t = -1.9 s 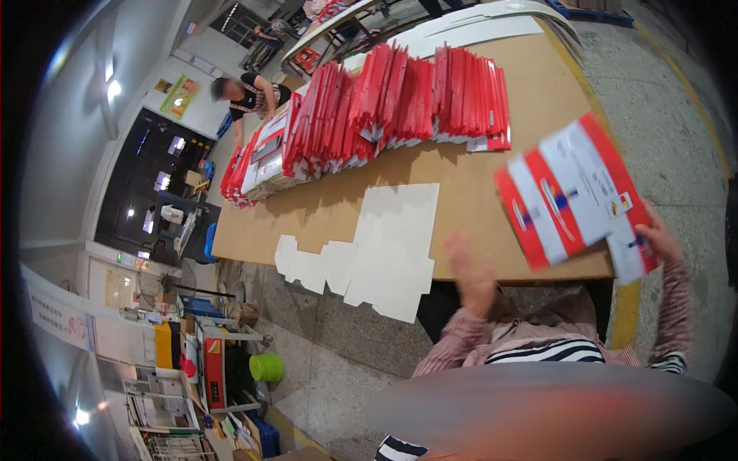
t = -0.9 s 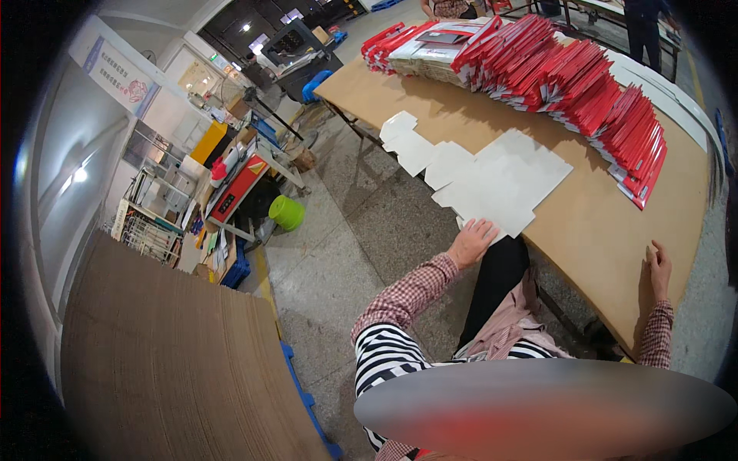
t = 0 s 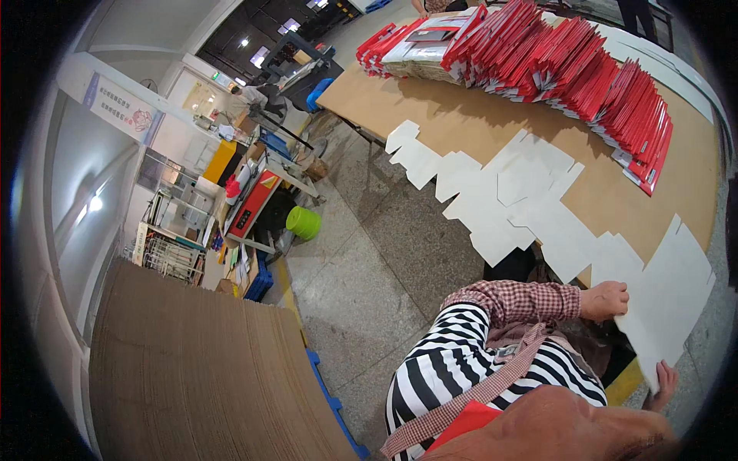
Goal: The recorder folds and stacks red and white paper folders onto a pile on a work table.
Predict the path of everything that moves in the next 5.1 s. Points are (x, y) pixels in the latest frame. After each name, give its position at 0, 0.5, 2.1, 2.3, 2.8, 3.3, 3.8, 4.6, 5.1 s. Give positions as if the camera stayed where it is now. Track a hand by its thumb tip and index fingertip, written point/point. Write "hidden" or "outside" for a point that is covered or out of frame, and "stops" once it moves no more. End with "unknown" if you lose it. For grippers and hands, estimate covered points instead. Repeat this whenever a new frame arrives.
red and white paper folder: (646, 282) (653, 282) (650, 279) (653, 315) (649, 268) (653, 278) (653, 281) (662, 289) (657, 279)
left hand: (614, 316)/(620, 309) (601, 331)/(629, 305) (591, 304)/(601, 290) (600, 294)/(602, 282) (581, 268)/(583, 254) (560, 274)/(563, 251) (558, 259)/(550, 249) (605, 313)/(623, 262) (629, 284)/(639, 261)
right hand: (660, 379)/(668, 366) (646, 334)/(655, 317) (643, 315)/(651, 286) (663, 322)/(688, 294) (633, 298)/(636, 286) (597, 312)/(604, 286) (596, 313)/(601, 288) (610, 320)/(631, 286) (660, 338)/(672, 323)

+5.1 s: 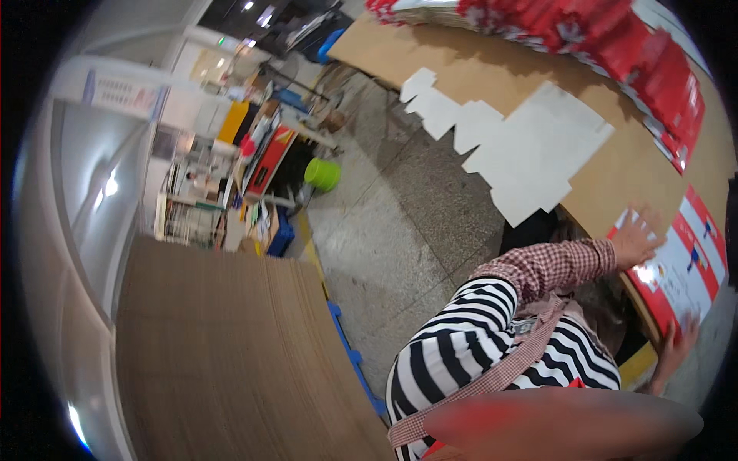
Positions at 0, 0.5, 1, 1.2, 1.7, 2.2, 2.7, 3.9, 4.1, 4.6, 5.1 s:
red and white paper folder: (678, 263) (699, 232) (727, 175) (686, 133) (692, 143) stops
red and white paper folder: (526, 150) (526, 150) (526, 150) (528, 137) (621, 179) (670, 258) (674, 272) (669, 294) (668, 252) (664, 247) (663, 241)
left hand: (650, 261)/(662, 238) (641, 263)/(649, 227) (518, 234)/(510, 192) (515, 223)/(514, 194) (591, 243)/(599, 242) (625, 281)/(641, 275) (632, 296)/(654, 283) (606, 365)/(656, 323) (590, 264)/(605, 250) (580, 215)/(582, 197) (548, 240)/(569, 222)
right hand: (674, 326)/(687, 312) (670, 309)/(686, 294) (704, 167)/(705, 152) (687, 141)/(688, 139) (618, 268)/(628, 234) (660, 357)/(671, 348) (647, 307)/(665, 285) (674, 307)/(699, 302) (638, 293)/(659, 259) (632, 287)/(650, 267) (589, 259)/(595, 232)

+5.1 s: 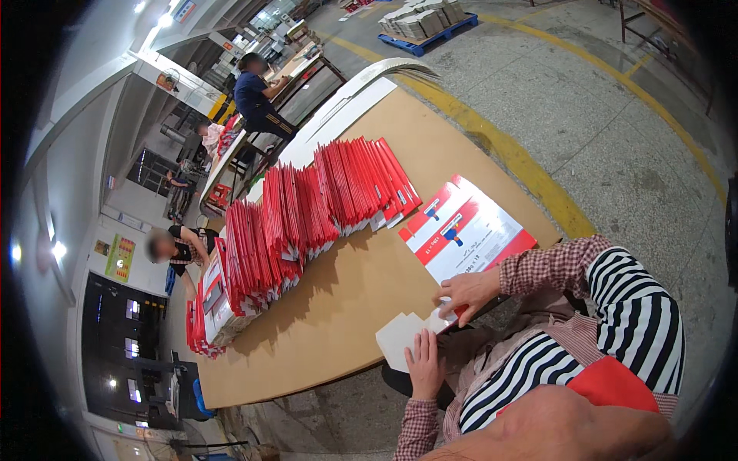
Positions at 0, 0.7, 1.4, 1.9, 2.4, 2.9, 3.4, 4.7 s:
red and white paper folder: (464, 244) (468, 244) (475, 243) (473, 236) (474, 227) (476, 231) (477, 230) (488, 226)
left hand: (439, 357)/(429, 335) (403, 354)/(391, 357) (458, 318)/(429, 300) (463, 310)/(426, 282) (463, 307)/(428, 283) (468, 305)/(431, 281) (467, 288)/(435, 270) (471, 302)/(463, 289)
right hand: (461, 327)/(441, 317) (467, 332)/(442, 320) (479, 330)/(455, 317) (486, 292)/(463, 267) (488, 294)/(465, 264) (489, 294)/(468, 264) (485, 299)/(470, 270) (515, 249)/(511, 236)

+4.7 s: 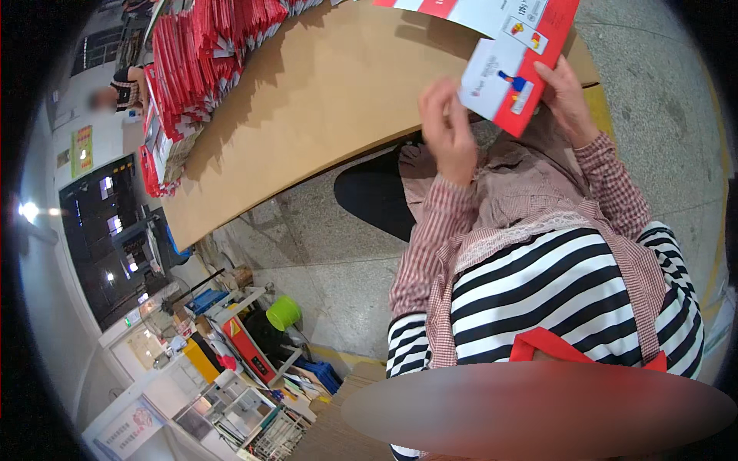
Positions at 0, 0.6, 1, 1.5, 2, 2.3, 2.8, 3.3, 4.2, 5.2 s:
red and white paper folder: (507, 17) (471, 37) (502, 20) outside outside outside stops
left hand: (462, 104)/(454, 85) (474, 172)/(473, 162) (462, 163)/(459, 155) (350, 111)/(330, 109) (347, 119)/(333, 115) (345, 119)/(333, 117) (346, 117)/(340, 114) (346, 122)/(348, 117) (346, 123)/(349, 119) (349, 129)/(350, 125)
right hand: (536, 63)/(532, 46) (554, 69)/(547, 41) (580, 10)/outside outside outside outside (416, 8)/outside (426, 3)/outside (416, 6)/outside (418, 16)/outside

